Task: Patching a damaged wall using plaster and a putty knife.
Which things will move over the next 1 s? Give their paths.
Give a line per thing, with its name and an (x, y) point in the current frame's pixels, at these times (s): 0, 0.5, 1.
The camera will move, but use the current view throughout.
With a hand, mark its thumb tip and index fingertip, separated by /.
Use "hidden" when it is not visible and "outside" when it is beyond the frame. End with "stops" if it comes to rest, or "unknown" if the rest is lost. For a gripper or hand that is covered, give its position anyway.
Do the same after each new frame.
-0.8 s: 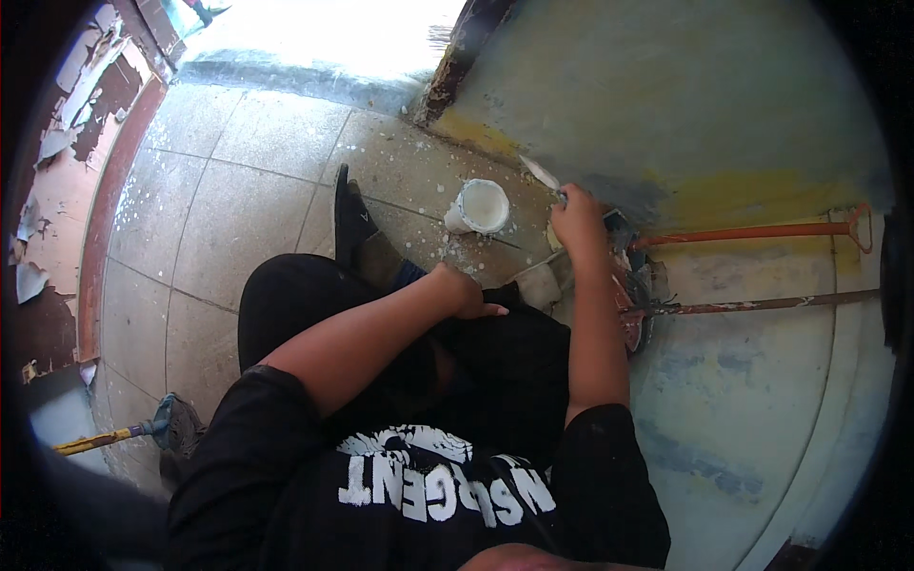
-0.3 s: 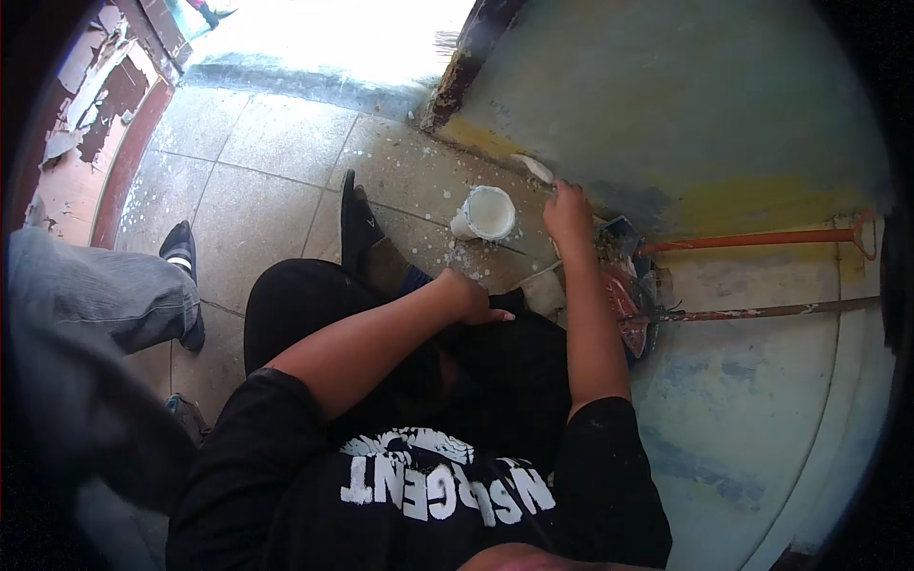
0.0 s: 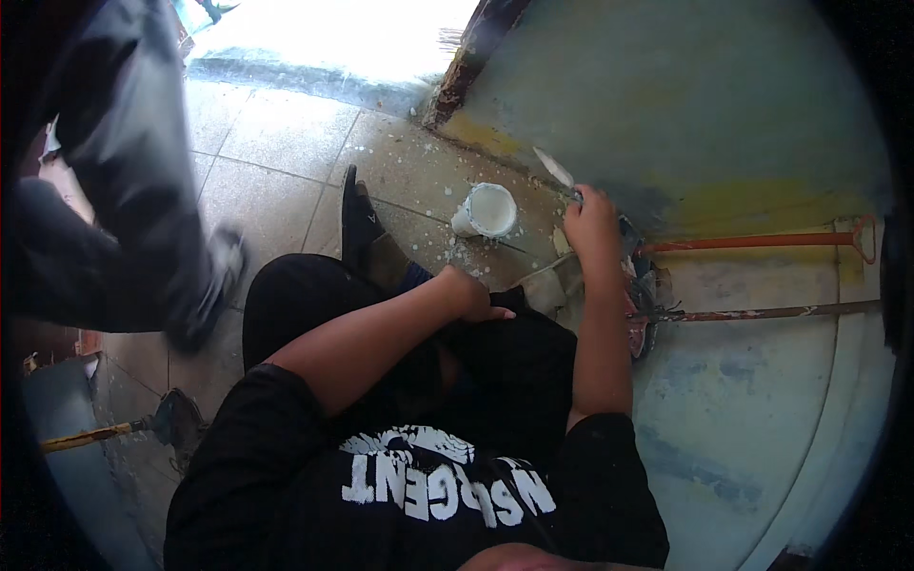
plaster-covered paintbrush: (567, 181) (556, 176) (666, 158)
right hand: (578, 199)/(581, 183) (569, 195)/(569, 180) (670, 191)/(674, 170)

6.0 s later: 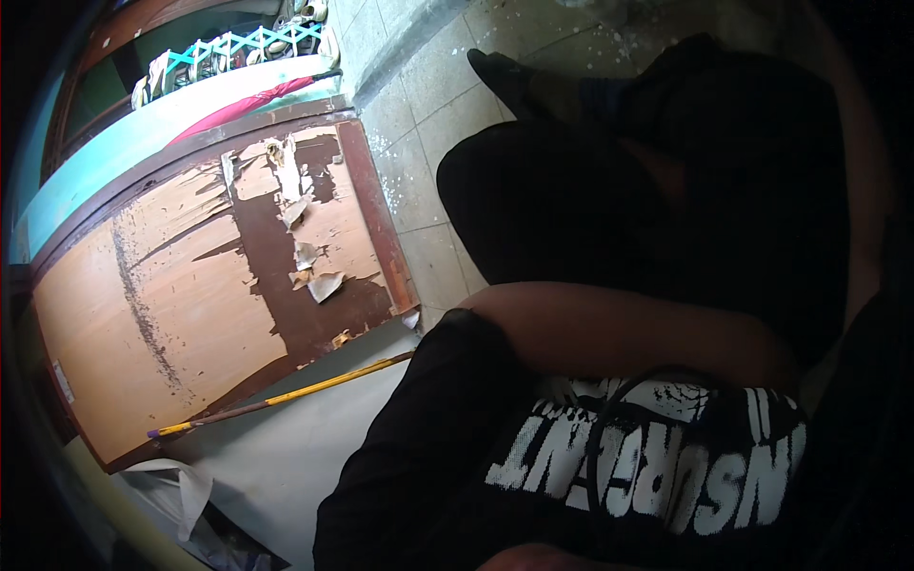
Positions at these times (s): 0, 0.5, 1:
left hand: (766, 405)/(772, 398) (577, 76)/(579, 77) (544, 18)/(542, 34)

